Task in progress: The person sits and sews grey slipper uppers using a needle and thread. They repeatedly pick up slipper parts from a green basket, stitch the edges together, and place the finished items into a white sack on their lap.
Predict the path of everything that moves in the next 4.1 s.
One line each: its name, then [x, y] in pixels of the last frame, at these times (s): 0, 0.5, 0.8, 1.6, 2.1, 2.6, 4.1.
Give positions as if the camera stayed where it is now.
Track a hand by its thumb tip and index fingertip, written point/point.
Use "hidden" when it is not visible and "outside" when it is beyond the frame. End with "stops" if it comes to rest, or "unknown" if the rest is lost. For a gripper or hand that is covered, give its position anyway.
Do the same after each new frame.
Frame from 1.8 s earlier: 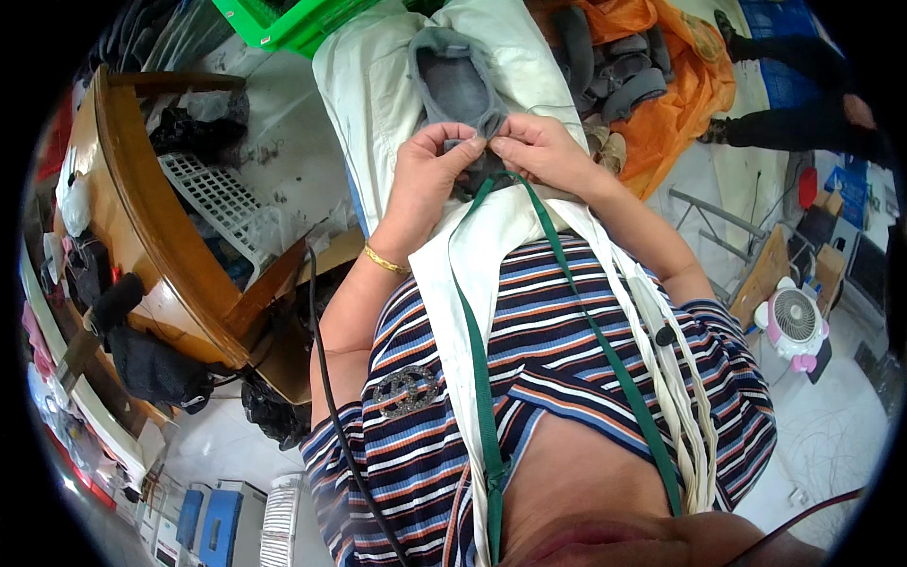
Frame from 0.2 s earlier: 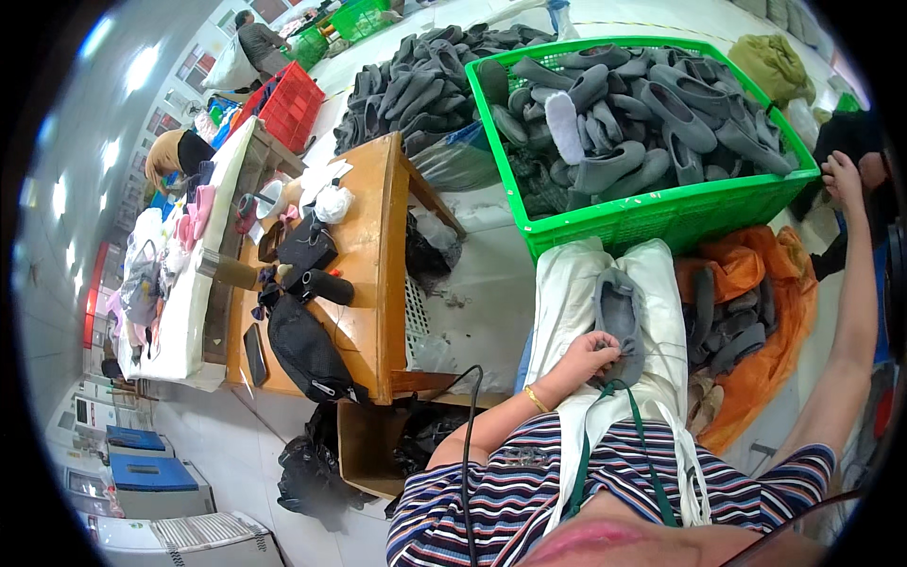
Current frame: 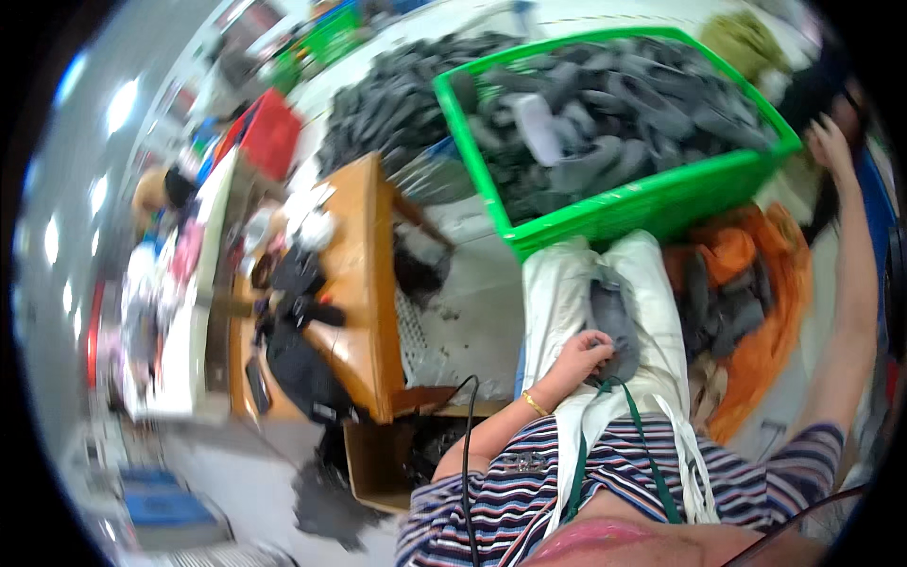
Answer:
grey slipper with bow: [612, 326] [603, 327] [602, 325] [603, 322] [602, 330] [602, 323] [593, 330]
left hand: [605, 349]/[606, 347] [596, 347]/[597, 344] [604, 348]/[604, 346] [604, 347]/[604, 346] [597, 352]/[598, 348] [600, 356]/[600, 351] [585, 352]/[584, 345]
right hand: [803, 113]/[803, 106] [788, 122]/[789, 125] [758, 162]/[755, 166] [614, 326]/[628, 317] [611, 328]/[620, 323] [599, 345]/[606, 342] [592, 347]/[601, 347]

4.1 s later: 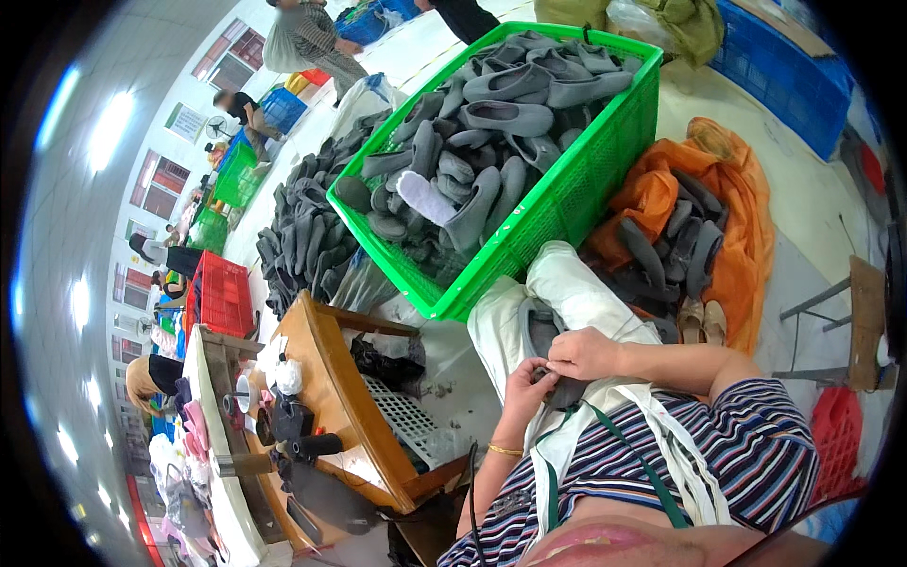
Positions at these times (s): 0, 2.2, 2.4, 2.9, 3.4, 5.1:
sewing needle with grey thread: [547, 366] [608, 327] [585, 322] [566, 382] [568, 385] [537, 338]
left hand: [555, 373]/[551, 366] [558, 378]/[552, 370] [557, 387]/[554, 378] [555, 402]/[562, 391] [555, 405]/[561, 394] [556, 401]/[553, 390]
right hand: [552, 368]/[562, 364] [639, 180]/[638, 181] [584, 307]/[581, 309] [577, 378]/[570, 375] [579, 382]/[572, 379] [532, 335]/[537, 351]

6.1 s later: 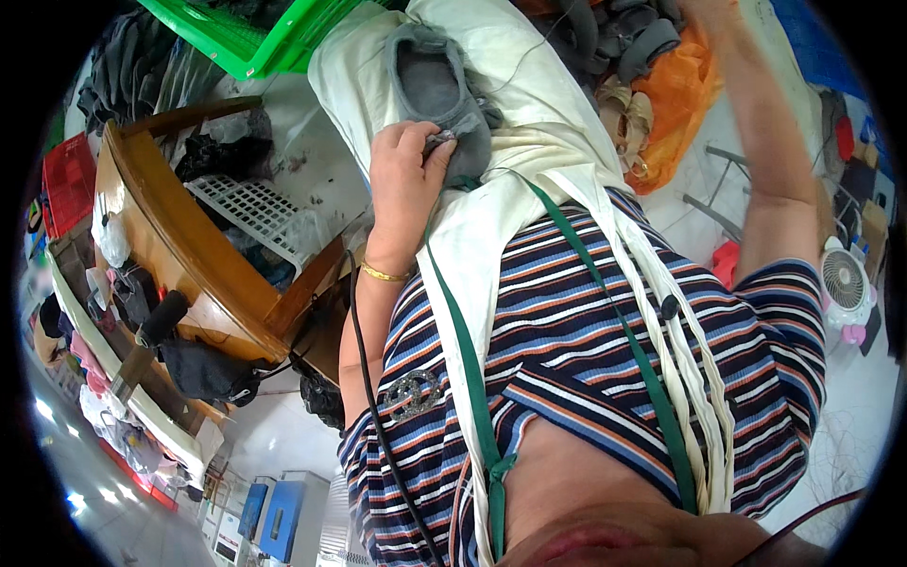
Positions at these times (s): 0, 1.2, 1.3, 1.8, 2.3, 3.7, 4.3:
grey slipper with bow: [437, 102] [434, 107] [434, 108] [430, 110] [427, 113] [441, 118] [435, 136]
sewing needle with grey thread: [527, 60] [451, 145] [449, 146] [452, 152] [437, 152] [556, 49] [464, 86]
left hand: [447, 143]/[435, 131] [442, 164]/[437, 154] [441, 169]/[438, 157] [444, 188]/[441, 168] [455, 185]/[454, 164] [451, 171]/[445, 156] [445, 182]/[435, 175]
right hand: outside [473, 152]/[476, 143] [471, 154]/[473, 144] [453, 152]/[463, 150] [437, 143]/[444, 138] outside [448, 152]/[455, 142]

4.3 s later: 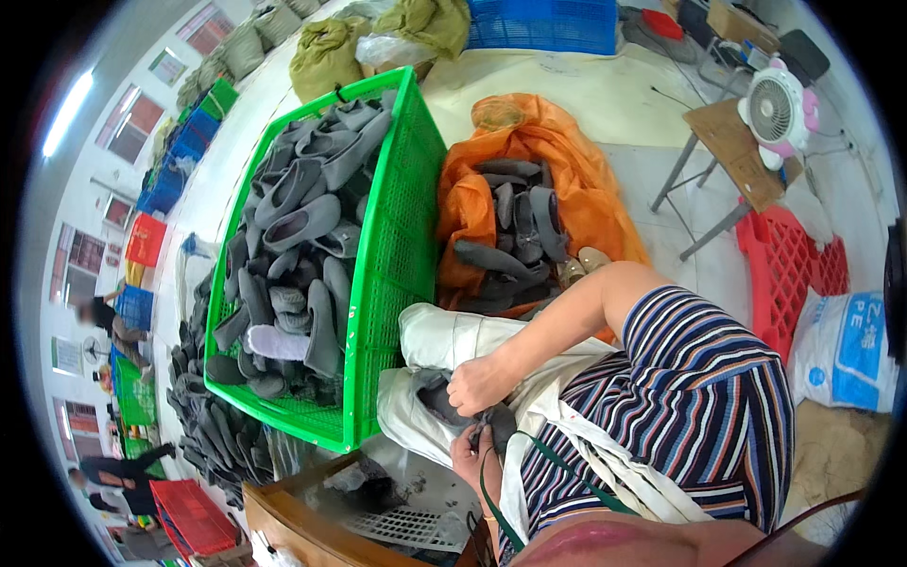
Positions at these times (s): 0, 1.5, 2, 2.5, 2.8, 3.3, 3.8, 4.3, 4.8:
grey slipper with bow: [461, 408] [411, 436] [442, 435] [440, 445] [445, 445] [439, 443] [447, 443] [440, 440] [448, 435]
sewing needle with grey thread: [453, 371] [456, 322] [407, 389] [425, 439] [430, 441] [419, 404] [441, 423] [435, 420] [445, 381]
left hand: [485, 429]/[478, 429] [357, 453]/[355, 444] [407, 433]/[405, 441] [433, 450]/[421, 451] [436, 450]/[425, 451] [405, 446]/[414, 448] [412, 450]/[416, 452] [422, 440]/[414, 440] [416, 436]/[414, 442]
right hand: [475, 412]/[474, 404] [466, 320]/[470, 307] [416, 393]/[411, 385] [435, 438]/[421, 435] [435, 442]/[429, 433] [422, 407]/[427, 397] [417, 378]/[437, 387] [446, 424]/[446, 419] [453, 383]/[451, 381]

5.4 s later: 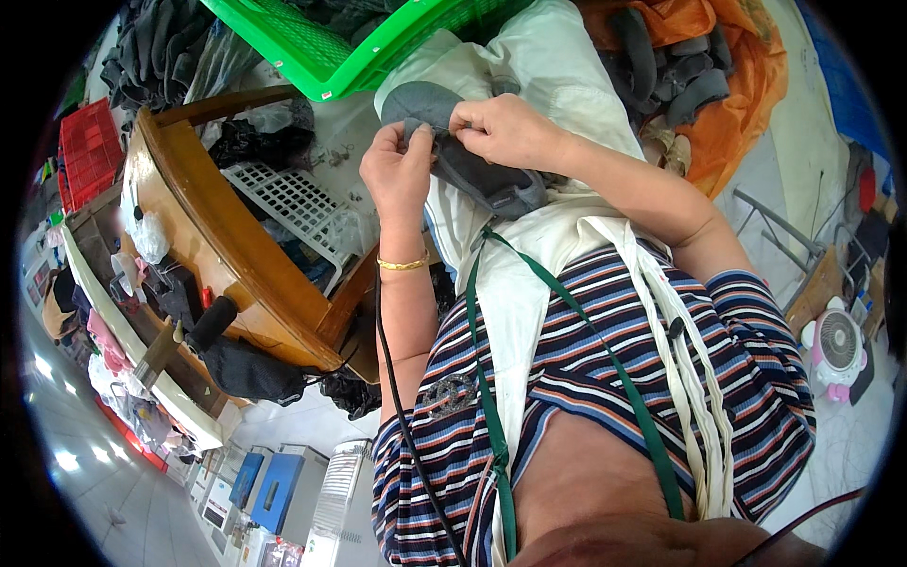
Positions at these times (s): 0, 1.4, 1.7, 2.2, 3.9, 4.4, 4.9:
grey slipper with bow: [463, 152] [462, 159] [462, 161] [468, 162] [499, 125] [498, 126] [464, 156]
sewing needle with grey thread: [448, 130] [433, 133] [422, 131] [394, 92] [678, 58] [504, 61] [474, 66]
left hand: [424, 126]/[420, 128] [415, 134]/[422, 135] [415, 135]/[421, 140] [423, 128]/[427, 133] [470, 98]/[464, 81] [480, 104]/[468, 78] [451, 100]/[457, 69]
right hand: [465, 133]/[459, 128] [447, 136]/[442, 132] [429, 131]/[430, 117] [396, 94]/[400, 92] unknown

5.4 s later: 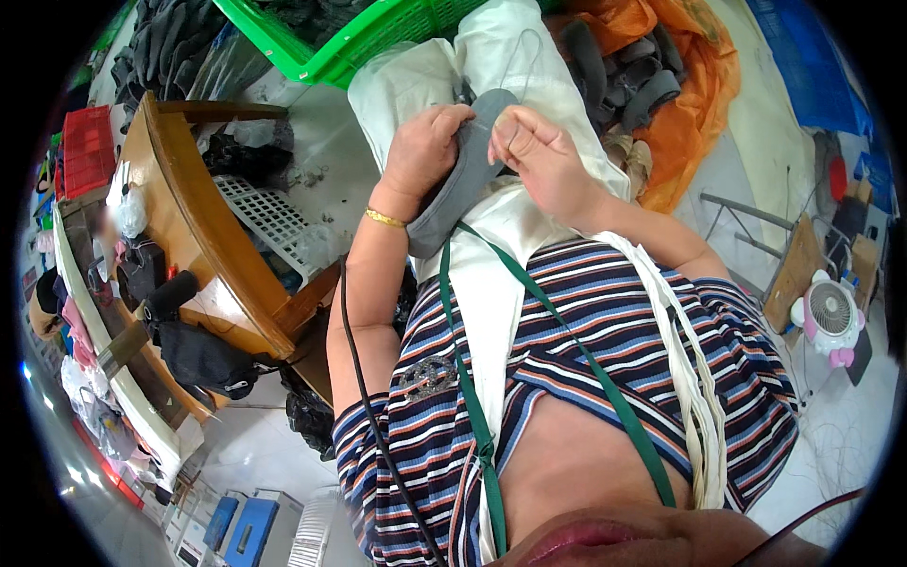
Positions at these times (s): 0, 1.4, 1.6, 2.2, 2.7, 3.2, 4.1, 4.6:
grey slipper with bow: [459, 173] [473, 179] [473, 181] [473, 179] [473, 170] [474, 165] [484, 164] [483, 169]
sewing needle with grey thread: [495, 130] [484, 128] [481, 131] [554, 82] [582, 97] [598, 107] [527, 116] [508, 123]
left hand: [450, 127]/[467, 111] [477, 150]/[468, 157] [472, 144]/[468, 148] [458, 145]/[460, 153] [464, 136]/[457, 152] [477, 134]/[455, 126] [484, 136]/[482, 149] [466, 133]/[472, 138]
right hand: [499, 119]/[502, 150] [496, 127]/[499, 124] [495, 131]/[497, 126] [588, 45]/[592, 44] [774, 108]/[775, 107] [762, 96]/[763, 97] [534, 132]/[537, 120] [520, 132]/[518, 126]

